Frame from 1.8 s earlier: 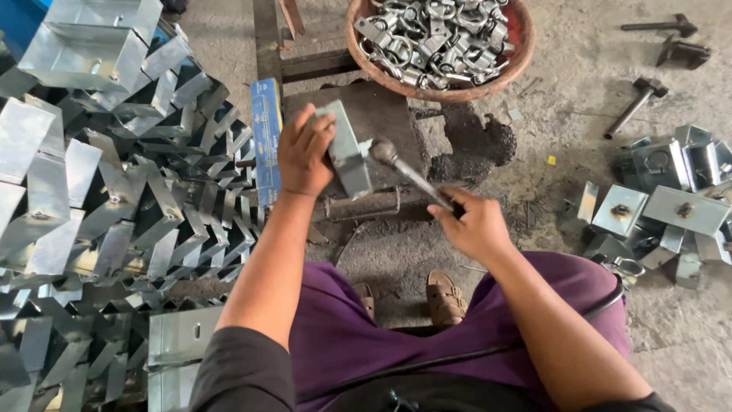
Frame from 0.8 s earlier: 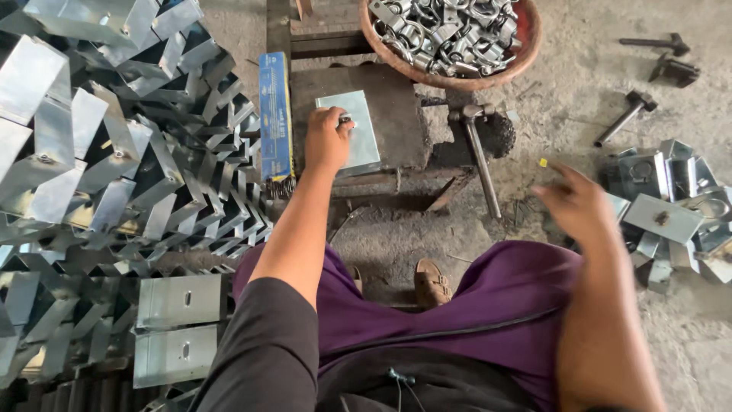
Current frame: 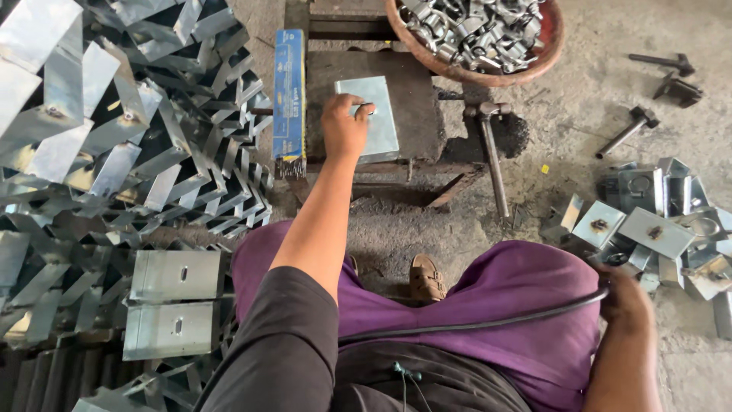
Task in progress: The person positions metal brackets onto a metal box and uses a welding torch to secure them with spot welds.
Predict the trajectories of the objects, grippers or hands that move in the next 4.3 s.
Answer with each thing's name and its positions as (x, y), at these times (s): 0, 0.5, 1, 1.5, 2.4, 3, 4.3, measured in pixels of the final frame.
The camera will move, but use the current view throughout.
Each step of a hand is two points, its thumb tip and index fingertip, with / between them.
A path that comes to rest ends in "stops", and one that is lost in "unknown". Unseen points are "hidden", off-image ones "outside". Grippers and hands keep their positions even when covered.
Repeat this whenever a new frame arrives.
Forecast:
welding electrode holder with rod and cable: (612, 292) (650, 204) (482, 197) (465, 209) stops
right hand: (608, 262)/(595, 261) (663, 179)/(661, 175) (449, 202)/(479, 187) (438, 212)/(460, 200) (437, 214)/(461, 203) stops

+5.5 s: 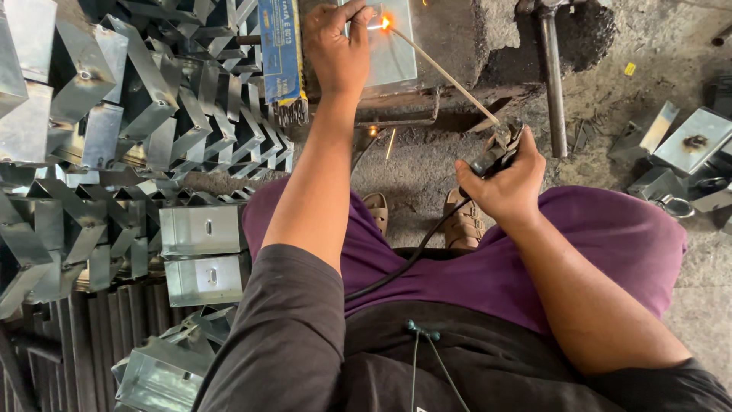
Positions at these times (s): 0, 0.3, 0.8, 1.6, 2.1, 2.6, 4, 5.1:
galvanized metal box with ring latch: (385, 38) (385, 38) (385, 38) (385, 38) (335, 43) (354, 31) (395, 27) (390, 28)
welding electrode holder with rod and cable: (496, 154) (496, 151) (496, 153) (557, 126) (566, 133) (576, 131) (533, 126) (528, 124)
left hand: (367, 12)/(359, 5) (365, 11)/(361, 7) (366, 12)/(360, 10) (386, 69)/(324, 51) (316, 66)/(324, 54) (317, 91)/(374, 79) (334, 97)/(326, 17) (330, 89)/(319, 3)
right hand: (460, 161)/(492, 141) (465, 164)/(493, 141) (460, 159)/(491, 138) (513, 121)/(563, 105) (530, 125)/(574, 110) (565, 125)/(593, 101) (515, 124)/(529, 110) (501, 128)/(528, 111)

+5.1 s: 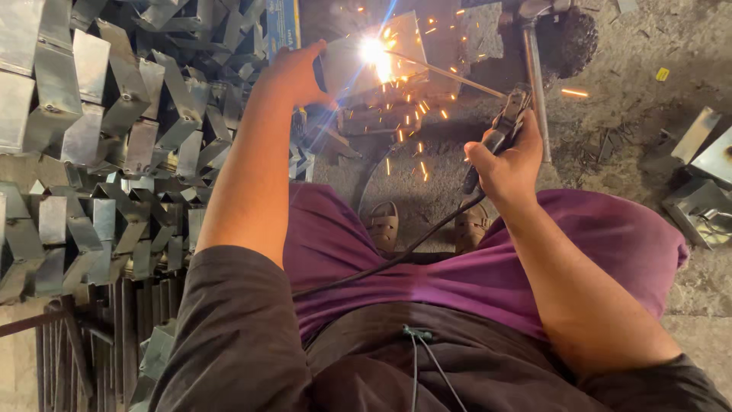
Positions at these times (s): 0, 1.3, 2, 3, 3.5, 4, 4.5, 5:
welding electrode holder with rod and cable: (499, 137) (508, 134) (532, 127) (364, 209) stops
left hand: (329, 112)/(320, 40) (335, 109)/(324, 38) (333, 66)/(303, 21) (260, 100)/(258, 95) stops
right hand: (474, 142)/(499, 126) (480, 144)/(503, 126) (499, 126)/(535, 108) (362, 220)/(356, 183) (369, 218)/(362, 178) stops

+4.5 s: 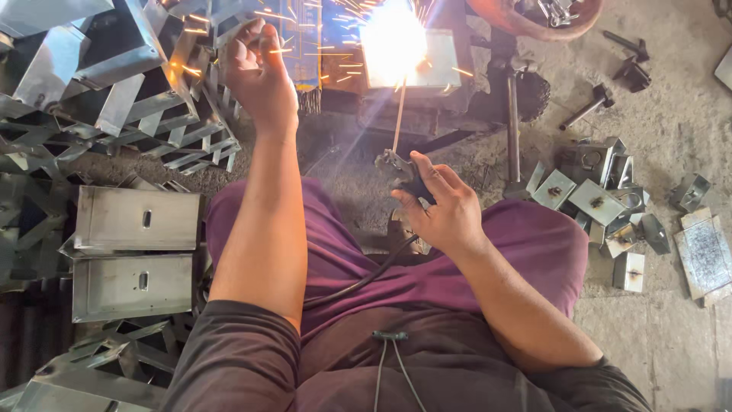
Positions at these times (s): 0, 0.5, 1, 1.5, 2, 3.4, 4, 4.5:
galvanized metal box with ring latch: (412, 61) (412, 61) (412, 61) (368, 70) (390, 104) hidden hidden hidden
welding electrode holder with rod and cable: (407, 180) (407, 181) (466, 158) (591, 259) (528, 285) hidden hidden hidden
left hand: (270, 33)/(263, 26) (270, 33)/(263, 24) (284, 42)/(271, 30) (333, 116)/(322, 25) (398, 139)/(437, 95) (83, 203)/(75, 218) outside outside
right hand: (393, 195)/(415, 152) (395, 193)/(416, 150) (449, 169)/(470, 139) (602, 240)/(587, 238) (535, 275)/(522, 292) (412, 136)/(412, 141) (396, 114)/(399, 117) (404, 128)/(408, 125)

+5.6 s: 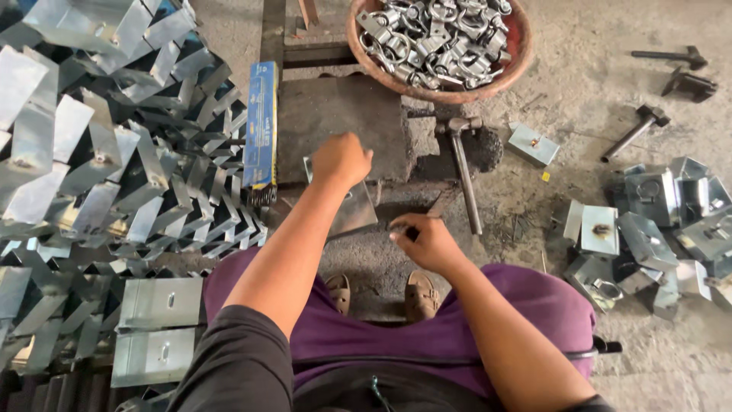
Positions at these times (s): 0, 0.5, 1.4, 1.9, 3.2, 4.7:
steel-handled hammer: (463, 174) (463, 174) (463, 174) (444, 158) (456, 160) (431, 157)
slotted galvanized metal box: (345, 204) (356, 146) (356, 146) (320, 189) (307, 147) (332, 139)
metal ring bracket: hidden (461, 26) (421, 135) (323, 167) (310, 144) (327, 125)
small dark metal pin: (398, 232) (396, 228) (448, 181) hidden hidden (323, 119)
left hand: (373, 148)/(357, 148) (481, 60)/(476, 31) (415, 110)/(413, 115) (321, 146)/(319, 147) (332, 198)/(323, 186) (322, 121)/(321, 115)
right hand: (393, 236)/(396, 225) (393, 234)/(388, 218) (437, 176)/(448, 164) (435, 191)/(460, 163) (465, 199)/(474, 180) unknown

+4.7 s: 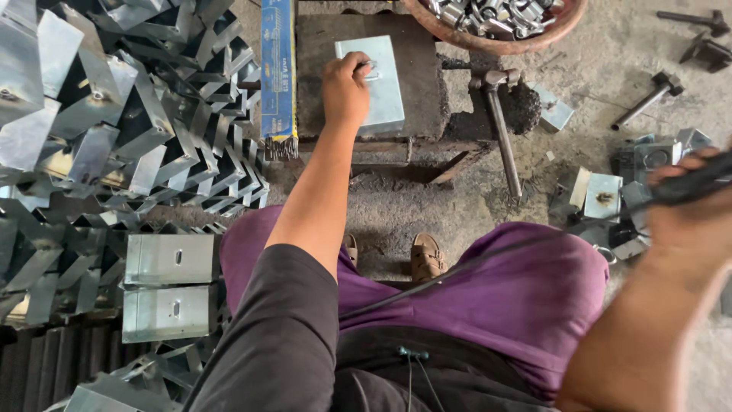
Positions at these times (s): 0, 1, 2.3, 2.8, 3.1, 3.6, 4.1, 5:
welding electrode holder with rod and cable: hidden (488, 154) (477, 158) (475, 157) (475, 157) (473, 156) (478, 153) hidden

